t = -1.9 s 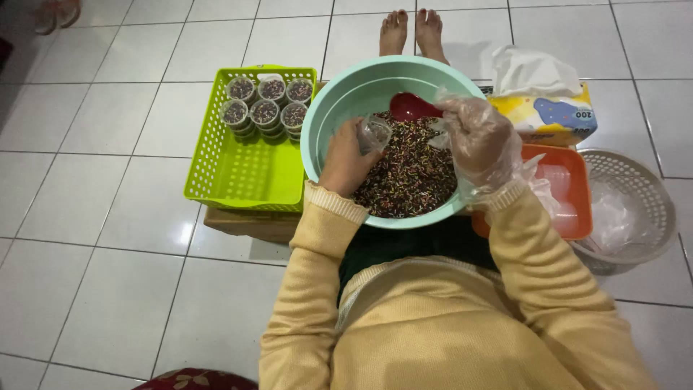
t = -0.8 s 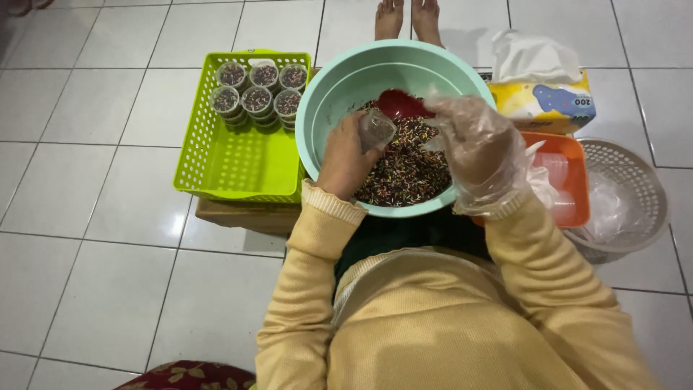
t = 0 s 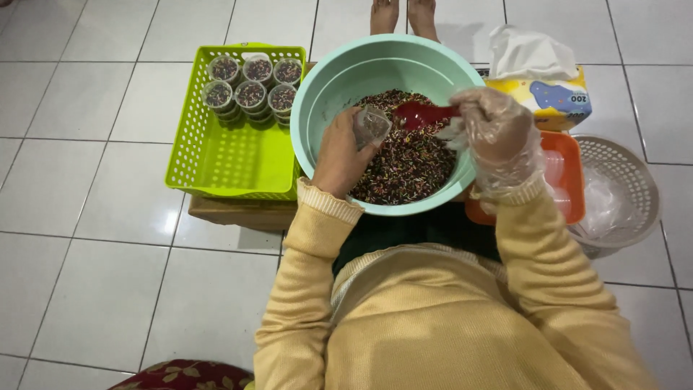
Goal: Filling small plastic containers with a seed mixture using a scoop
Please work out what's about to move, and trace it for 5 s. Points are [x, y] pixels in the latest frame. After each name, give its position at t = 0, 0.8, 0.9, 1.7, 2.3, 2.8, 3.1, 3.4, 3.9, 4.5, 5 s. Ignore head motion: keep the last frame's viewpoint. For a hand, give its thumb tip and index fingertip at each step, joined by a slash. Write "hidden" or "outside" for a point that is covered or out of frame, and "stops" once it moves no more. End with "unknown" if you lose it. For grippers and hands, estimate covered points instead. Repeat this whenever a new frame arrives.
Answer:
small clear plastic cup: [371, 126] [372, 124] [372, 122] [362, 119] stops
red plastic scoop: [418, 115] [417, 126] [419, 126] [401, 89] [423, 121] [385, 94] [429, 108] [427, 124] [385, 97] [424, 121] [393, 91]
left hand: [378, 147]/[359, 110] [380, 144]/[360, 109] [377, 142]/[358, 107] [367, 139]/[349, 102] [367, 141]/[345, 104] stops
right hand: [453, 102]/[441, 104] [450, 112]/[449, 113] [452, 110]/[449, 109] [439, 93]/[429, 90] [460, 111]/[452, 104] [427, 119]/[424, 90] [457, 100]/[446, 97] [451, 115]/[439, 116] [438, 107]/[415, 89] [450, 118]/[441, 105] [440, 79]/[429, 80]

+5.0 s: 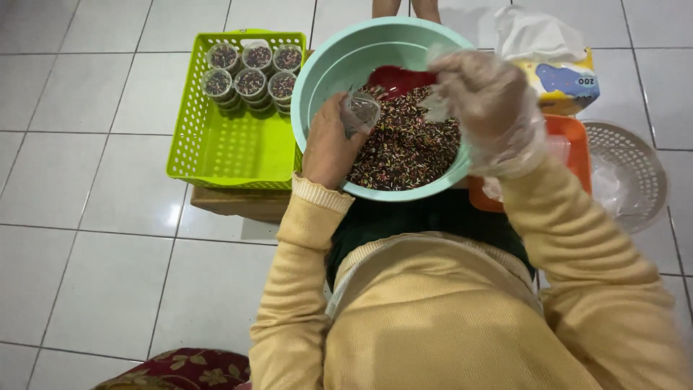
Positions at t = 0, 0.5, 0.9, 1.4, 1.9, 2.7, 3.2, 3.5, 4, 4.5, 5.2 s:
red plastic scoop: [395, 80] [422, 104] [419, 108] [386, 88] [414, 112] [428, 100] [430, 109] [386, 88] [416, 115] [396, 86] [418, 114]
right hand: [443, 66]/[432, 68] [455, 97]/[442, 90] [485, 95]/[451, 92] [428, 92]/[421, 85] [445, 106]/[435, 96] [458, 94]/[456, 87] [472, 85]/[460, 87] [438, 93]/[431, 92] [440, 97]/[437, 96] [453, 72]/[444, 74] [462, 111]/[445, 101]

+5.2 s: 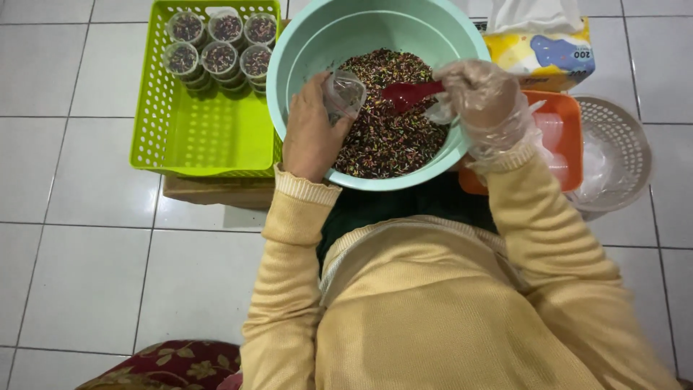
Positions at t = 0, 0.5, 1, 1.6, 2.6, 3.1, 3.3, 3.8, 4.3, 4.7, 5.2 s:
red plastic scoop: [406, 93] [370, 69] [408, 85] [374, 62] [381, 64] [431, 79] [420, 91] [407, 74] [400, 71] [398, 84] [361, 72]
right hand: [453, 90]/[435, 78] [431, 87]/[419, 59] [456, 70]/[436, 69] [423, 61]/[420, 49] [433, 54]/[425, 48] [464, 55]/[455, 54] [446, 65]/[441, 68] [457, 43]/[446, 46] [423, 59]/[419, 53] [438, 64]/[428, 59] [411, 62]/[402, 61]

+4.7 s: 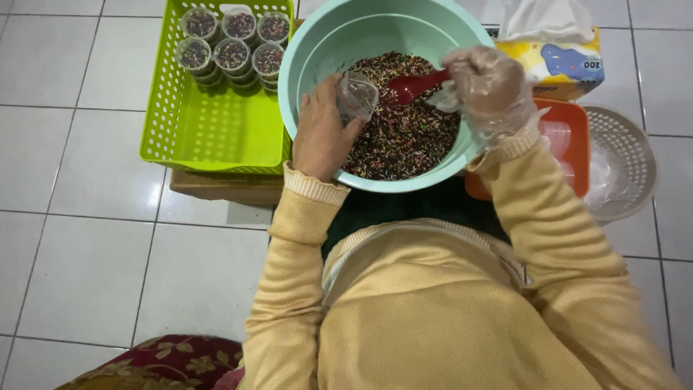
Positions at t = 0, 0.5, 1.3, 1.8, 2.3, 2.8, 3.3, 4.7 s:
red plastic scoop: [410, 87] [377, 73] [409, 85] [417, 55] [432, 82] [408, 61] [417, 94] [408, 92]
right hand: [452, 68]/[442, 62] [428, 65]/[419, 64] [455, 65]/[446, 66] [471, 41]/[456, 49] [468, 56]/[454, 57] [460, 37]/[450, 37] [436, 69]/[444, 71] [454, 70]/[444, 67]

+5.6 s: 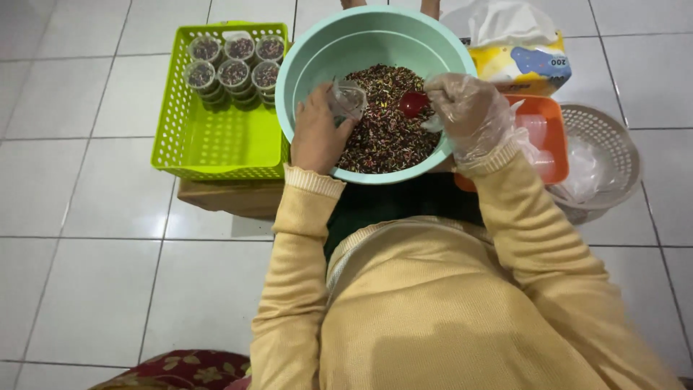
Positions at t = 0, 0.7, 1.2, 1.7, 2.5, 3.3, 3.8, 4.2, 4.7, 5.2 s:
red plastic scoop: [415, 103] [390, 71] [392, 96] [392, 84] [398, 95] [393, 74] [394, 88] [389, 67] [396, 98] [394, 89]
right hand: [432, 80]/[428, 90] [432, 57]/[421, 58] [411, 78]/[405, 79] [429, 63]/[423, 59] [426, 69]/[418, 71] [427, 44]/[418, 49] [413, 55]/[422, 74] [427, 43]/[422, 45] [427, 80]/[415, 74] [428, 64]/[425, 68]

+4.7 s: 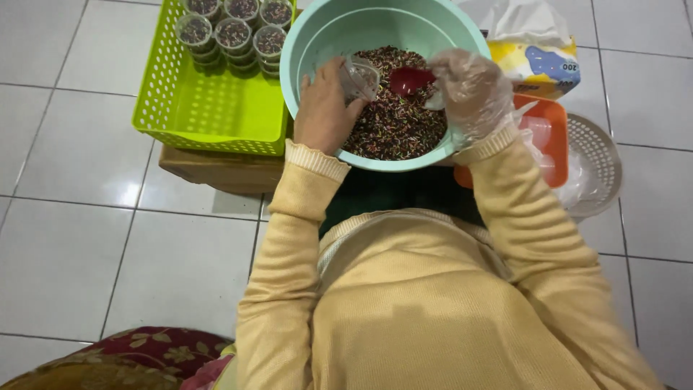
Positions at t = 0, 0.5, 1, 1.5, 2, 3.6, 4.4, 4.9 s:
red plastic scoop: [410, 80] [410, 70] [408, 53] [411, 84] [395, 48] [398, 78] [408, 51] [422, 100]
right hand: [446, 65]/[433, 57] [451, 47]/[446, 51] [451, 43]/[443, 43] [501, 73]/[451, 67] [443, 42]/[436, 40] [451, 68]/[430, 66] [456, 50]/[452, 47] [450, 79]/[445, 84]

